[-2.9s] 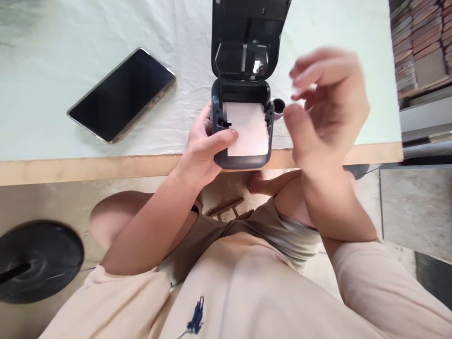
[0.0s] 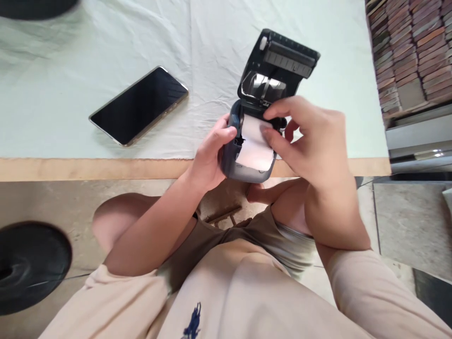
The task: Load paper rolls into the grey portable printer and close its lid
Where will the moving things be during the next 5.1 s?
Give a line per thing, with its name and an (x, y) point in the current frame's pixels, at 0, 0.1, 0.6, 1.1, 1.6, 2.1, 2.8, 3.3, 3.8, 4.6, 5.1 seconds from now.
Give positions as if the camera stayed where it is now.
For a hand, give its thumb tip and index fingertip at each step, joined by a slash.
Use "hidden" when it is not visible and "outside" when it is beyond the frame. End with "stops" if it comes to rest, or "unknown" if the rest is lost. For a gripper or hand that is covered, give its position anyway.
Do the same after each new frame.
grey portable printer: (254, 130) (256, 130) (255, 131) (245, 121) (246, 118) (247, 119) (254, 127) (249, 125) (254, 127) (254, 134) (259, 126)
thick white paper roll with small core: (256, 133) (258, 137) (369, 83) (316, 99) (312, 103) (312, 103) (312, 103) (312, 103) (312, 103) (312, 103) hidden
thin white paper roll with wide black core: (282, 123) (282, 123) (282, 123) (282, 123) (278, 119) (298, 111) (269, 128) (253, 133) (255, 139) (254, 155) (275, 139)
left hand: (239, 116)/(248, 118) (246, 126)/(250, 118) (245, 124)/(245, 119) (228, 114)/(237, 111) (225, 111)/(229, 130) (226, 113)/(229, 133) (247, 125)/(246, 116) (245, 127)/(242, 118) (250, 142)/(244, 121) (229, 120)/(237, 124) unknown
right hand: (268, 131)/(264, 122) (263, 140)/(255, 121) (340, 96)/(351, 62) (302, 114)/(309, 98) (266, 134)/(262, 113) (295, 108)/(284, 97) (264, 133)/(260, 126) (249, 151)/(242, 153) (306, 91)/(327, 45) (268, 130)/(265, 108) (305, 91)/(307, 97)

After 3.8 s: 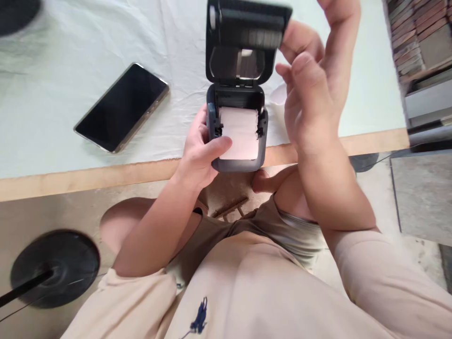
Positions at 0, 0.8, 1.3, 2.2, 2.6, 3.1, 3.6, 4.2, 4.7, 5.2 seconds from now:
grey portable printer: (237, 115) (239, 123) (240, 113) (225, 106) (219, 103) (219, 104) (228, 111) (229, 111) (227, 110) (234, 114)
thick white paper roll with small core: (280, 94) (280, 94) hidden hidden (292, 86) (313, 68) (278, 76) (232, 114) (230, 121) (239, 129)
thin white paper roll with wide black core: (239, 129) (241, 146) (261, 125) (306, 79) (261, 108) stops
left hand: (235, 133)/(228, 109) (211, 111)/(217, 114) unknown
right hand: (289, 62)/outside (252, 117)/(246, 91) (285, 62)/(290, 70) (278, 96)/(287, 75) (278, 101)/(290, 68) (313, 73)/(321, 44) (256, 110)/outside (245, 110)/(238, 118) (233, 146)/(233, 152) (281, 69)/outside

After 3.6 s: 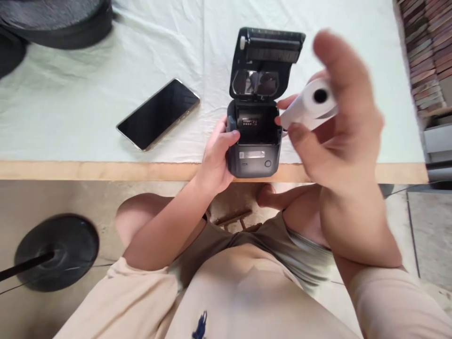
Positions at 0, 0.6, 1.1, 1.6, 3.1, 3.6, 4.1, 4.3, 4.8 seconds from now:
grey portable printer: (254, 127) (255, 127) (253, 126) (259, 130) (260, 132) (261, 135) (250, 120) stops
thick white paper roll with small core: (308, 105) (256, 130) (254, 135) (262, 142) (267, 136) (319, 117) (322, 113) stops
thin white paper roll with wide black core: (282, 127) (282, 127) (282, 127) (282, 127) (282, 127) (282, 127) (282, 127) (282, 127) (297, 122)
left hand: (242, 122)/(244, 118) (244, 123)/(247, 120) (254, 136)/(246, 124) (262, 153)/(244, 115) (242, 123)/(248, 118) (250, 130)/(253, 116) (228, 117)/(239, 123) stops
right hand: (284, 131)/(288, 46) (271, 128)/(262, 133) (255, 158)/(254, 163) (311, 100)/(323, 35) (281, 126)/(283, 121) (303, 135)/(305, 97) unknown

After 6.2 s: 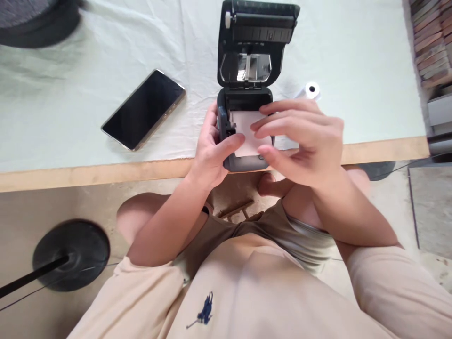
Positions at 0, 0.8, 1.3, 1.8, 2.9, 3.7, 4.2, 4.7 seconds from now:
grey portable printer: (245, 117) (249, 127) (249, 128) (253, 122) (251, 116) (254, 115) stops
thick white paper roll with small core: (309, 92) (309, 92) (309, 92) (309, 92) (309, 92) (306, 94) (301, 90) (331, 73)
thin white paper roll with wide black core: (249, 130) (254, 152) (252, 150) (253, 123) (424, 27) (348, 78) stops
left hand: (248, 129)/(232, 102) (235, 123)/(233, 100) (225, 114)/(226, 98) (221, 110)/(227, 109) (217, 105)/(234, 109) (216, 95)/(240, 105) (216, 100)/(238, 105) (235, 107)/(240, 109)
right hand: (256, 145)/(253, 145) (249, 129)/(244, 95) (258, 138)/(250, 92) (293, 87)/(300, 91) (323, 90)/(345, 35) (291, 104)/(306, 77) (287, 100)/(302, 67) (304, 101)/(335, 35)

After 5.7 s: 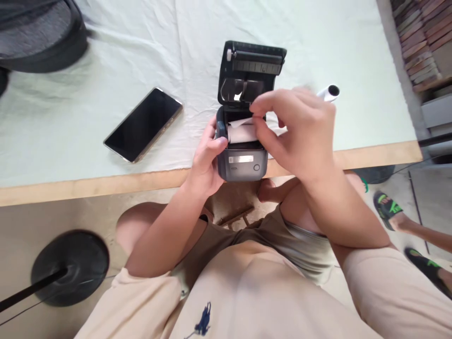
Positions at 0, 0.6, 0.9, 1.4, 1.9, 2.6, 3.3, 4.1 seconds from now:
grey portable printer: (243, 130) (241, 129) (242, 129) (247, 131) (245, 140) (245, 141) (250, 133) (243, 129)
thick white paper roll with small core: (242, 131) (242, 145) (245, 146) (249, 145) (249, 163) (246, 164) (248, 139) (284, 111)
left hand: (228, 128)/(232, 117) (243, 146)/(229, 122) (241, 153)/(226, 116) (249, 160)/(227, 111) (245, 160)/(226, 111) (225, 132)/(225, 113) (234, 138)/(233, 116) (229, 128)/(233, 119)
right hand: (258, 118)/(248, 123) (251, 164)/(250, 169) (268, 127)/(271, 108) (252, 141)/(251, 132) (278, 95)/(273, 73) (255, 147)/(248, 108) (254, 146)/(243, 130) (268, 127)/(276, 107)

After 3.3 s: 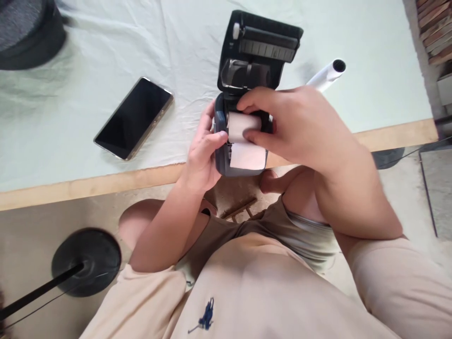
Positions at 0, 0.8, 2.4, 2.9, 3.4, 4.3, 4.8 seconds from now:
grey portable printer: (244, 121) (236, 116) (237, 122) (231, 118) (238, 118) (238, 129) (238, 121)
thick white paper roll with small core: (244, 128) (282, 94) hidden (275, 105) stops
thin white paper roll with wide black core: (327, 76) (327, 76) (259, 110) (234, 131) (242, 135) (244, 151) (240, 122)
left hand: (227, 128)/(225, 103) (220, 116)/(225, 107) (225, 121)/(221, 99) (224, 118)/(223, 104) (243, 148)/(220, 104) (214, 115)/(217, 101) (206, 116)/(214, 113)
right hand: (250, 136)/(237, 118) (265, 114)/(273, 91) (262, 124)/(239, 89) (244, 148)/(235, 154) (277, 71)/(279, 1) (250, 129)/(245, 113) (272, 80)/(273, 76)

